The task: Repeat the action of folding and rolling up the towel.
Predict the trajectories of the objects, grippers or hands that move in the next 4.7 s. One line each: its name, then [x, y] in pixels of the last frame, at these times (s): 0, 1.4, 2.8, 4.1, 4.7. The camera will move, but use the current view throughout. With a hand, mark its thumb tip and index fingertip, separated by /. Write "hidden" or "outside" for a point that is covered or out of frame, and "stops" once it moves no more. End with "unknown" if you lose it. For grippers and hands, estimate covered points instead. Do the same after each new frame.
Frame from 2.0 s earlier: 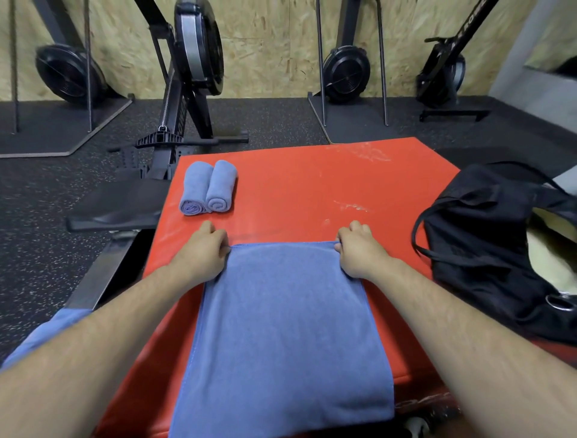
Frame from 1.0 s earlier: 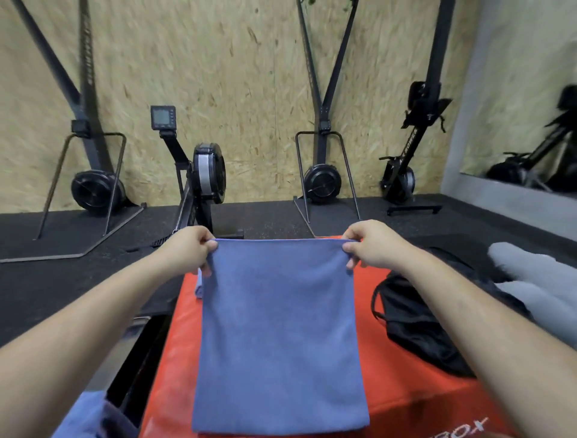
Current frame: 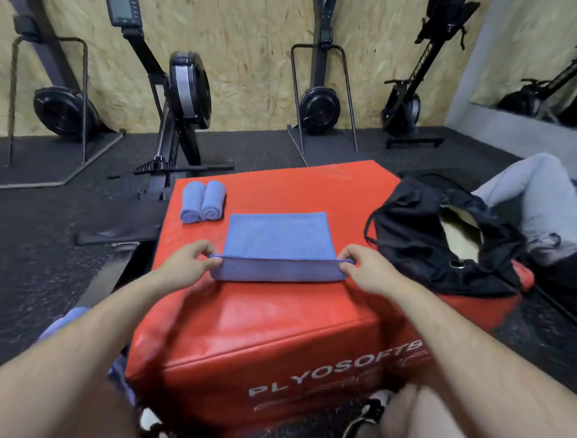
blue microfiber towel: [279, 249] [280, 267] [277, 263] stops
left hand: [216, 263]/[214, 263] [229, 240]/[228, 244] [252, 251]/[247, 236] [251, 277]/[250, 273] [248, 311]/[253, 295]
right hand: [343, 268]/[341, 266] [334, 242]/[332, 244] [303, 250]/[310, 237] [291, 273]/[287, 269] [310, 306]/[303, 293]

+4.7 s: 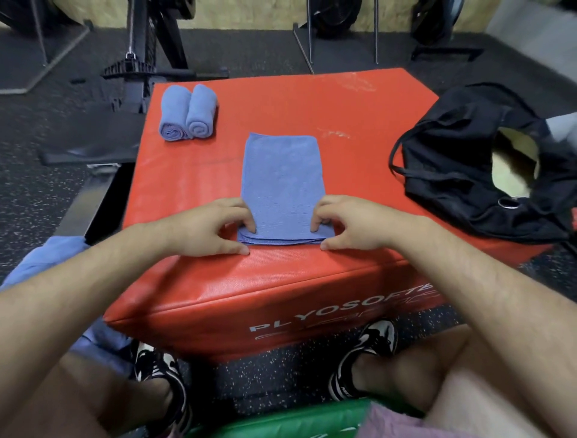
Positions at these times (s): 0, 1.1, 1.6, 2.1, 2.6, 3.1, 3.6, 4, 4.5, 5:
blue microfiber towel: [283, 190] [283, 186] [283, 185] [283, 185] [283, 192] [282, 189] [280, 203] [280, 198] [279, 213] [282, 201]
left hand: [249, 250]/[254, 232] [245, 216]/[249, 213] [247, 216]/[259, 221] [249, 227]/[255, 220] [244, 215]/[254, 212] [252, 228]/[256, 211] [246, 212]/[255, 208] [253, 229]/[256, 205] [244, 217]/[255, 211] [263, 219]/[261, 193]
right hand: [323, 246]/[315, 231] [325, 219]/[317, 215] [329, 221]/[318, 225] [329, 223]/[320, 218] [330, 213]/[317, 210] [326, 222]/[317, 209] [326, 215]/[312, 209] [315, 226]/[307, 207] [321, 222]/[311, 208] [309, 220]/[305, 196]

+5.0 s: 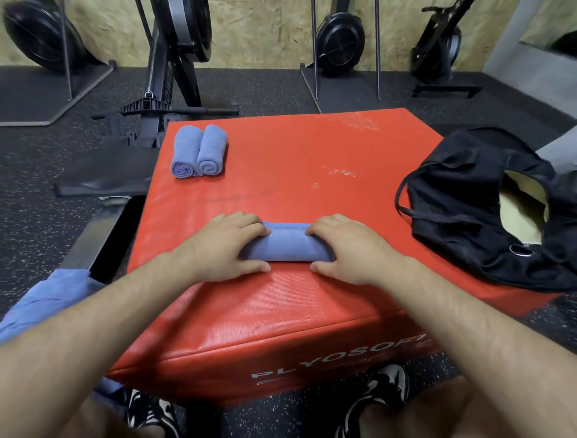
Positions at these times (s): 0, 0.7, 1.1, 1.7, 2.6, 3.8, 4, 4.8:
blue microfiber towel: [288, 243] [287, 241] [285, 234] [273, 164] [229, 125] [239, 134] [245, 138] [230, 137]
left hand: [268, 262]/[267, 235] [263, 232]/[279, 229] [278, 250]/[279, 216] [249, 168]/[240, 138] [236, 141]/[224, 124] [233, 148]/[226, 135] [204, 157]/[196, 145] [193, 170]/[185, 150]
right hand: [315, 264]/[311, 238] [316, 236]/[300, 231] [297, 251]/[295, 219] [305, 176]/[310, 147] [231, 169]/[240, 144] [241, 149]/[244, 145] [239, 145]/[244, 145] [215, 150]/[224, 147]

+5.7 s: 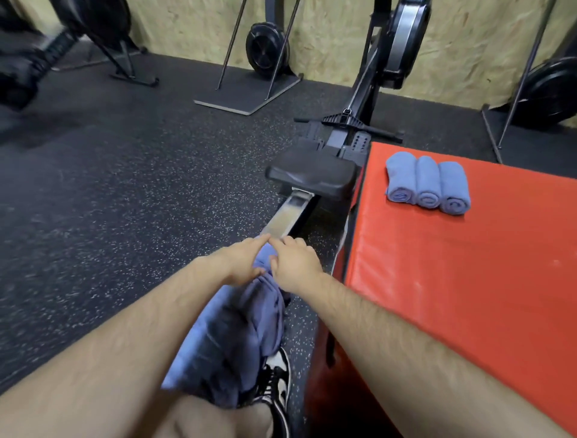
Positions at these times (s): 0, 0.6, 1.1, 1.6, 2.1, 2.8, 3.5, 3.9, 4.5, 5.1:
blue microfiber towel: [259, 303] [231, 311] [238, 301] [267, 244] [455, 182] [500, 295] [517, 279] [528, 279] [540, 305] outside
left hand: [262, 271]/[266, 234] [214, 301]/[225, 281] [223, 247]/[223, 251] [262, 185]/[259, 180] [419, 125]/[426, 127] [506, 262]/[495, 260] [494, 214]/[499, 225] [467, 198]/[455, 209] [466, 250]/[479, 238] outside
right hand: [273, 257]/[272, 240] [236, 285]/[235, 288] [241, 244]/[245, 248] [281, 176]/[280, 164] [525, 120]/[514, 109] [538, 292]/[541, 304] outside outside outside outside

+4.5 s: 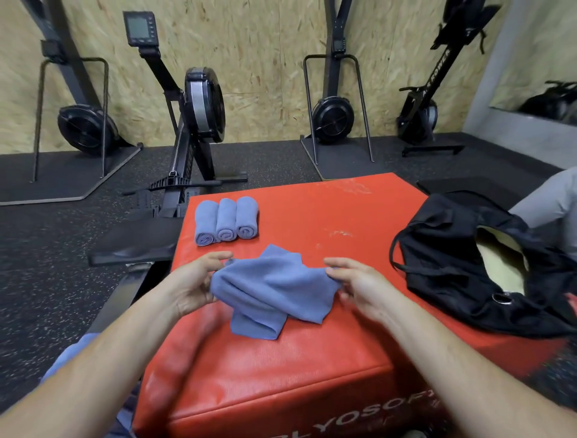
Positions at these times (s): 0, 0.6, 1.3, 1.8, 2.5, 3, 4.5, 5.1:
blue microfiber towel: [273, 289] [273, 215] [263, 206] [278, 215] [297, 173] [299, 266] [293, 326] [295, 331]
left hand: [225, 271]/[232, 257] [175, 104]/[178, 98] [163, 95]/[162, 83] [159, 106]/[155, 73] [209, 118]/[213, 118] [234, 280]/[234, 285] [272, 298]/[266, 290] [256, 261]/[255, 263]
right hand: [326, 275]/[321, 267] [362, 116]/[354, 108] [358, 110]/[357, 93] [382, 107]/[380, 78] [379, 125]/[372, 124] [364, 287]/[363, 287] [303, 311]/[307, 281] [303, 269]/[302, 258]

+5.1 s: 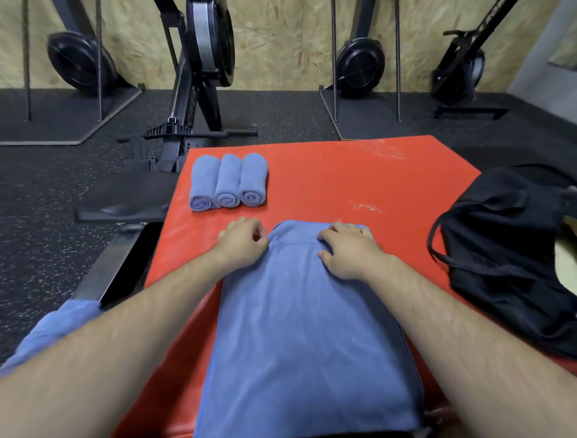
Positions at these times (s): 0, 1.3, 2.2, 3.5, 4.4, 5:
blue microfiber towel: [305, 325] [308, 317] [307, 303] [313, 169] [312, 194] [300, 329]
left hand: [262, 238]/[261, 239] [244, 229]/[241, 232] [248, 220]/[242, 223] [117, 11]/[123, 35] [151, 64]/[161, 73] [197, 321]/[196, 327]
right hand: [319, 252]/[319, 237] [375, 232]/[374, 235] [368, 225]/[375, 237] [524, 56]/[522, 69] [480, 96]/[480, 97] [415, 334]/[419, 336]

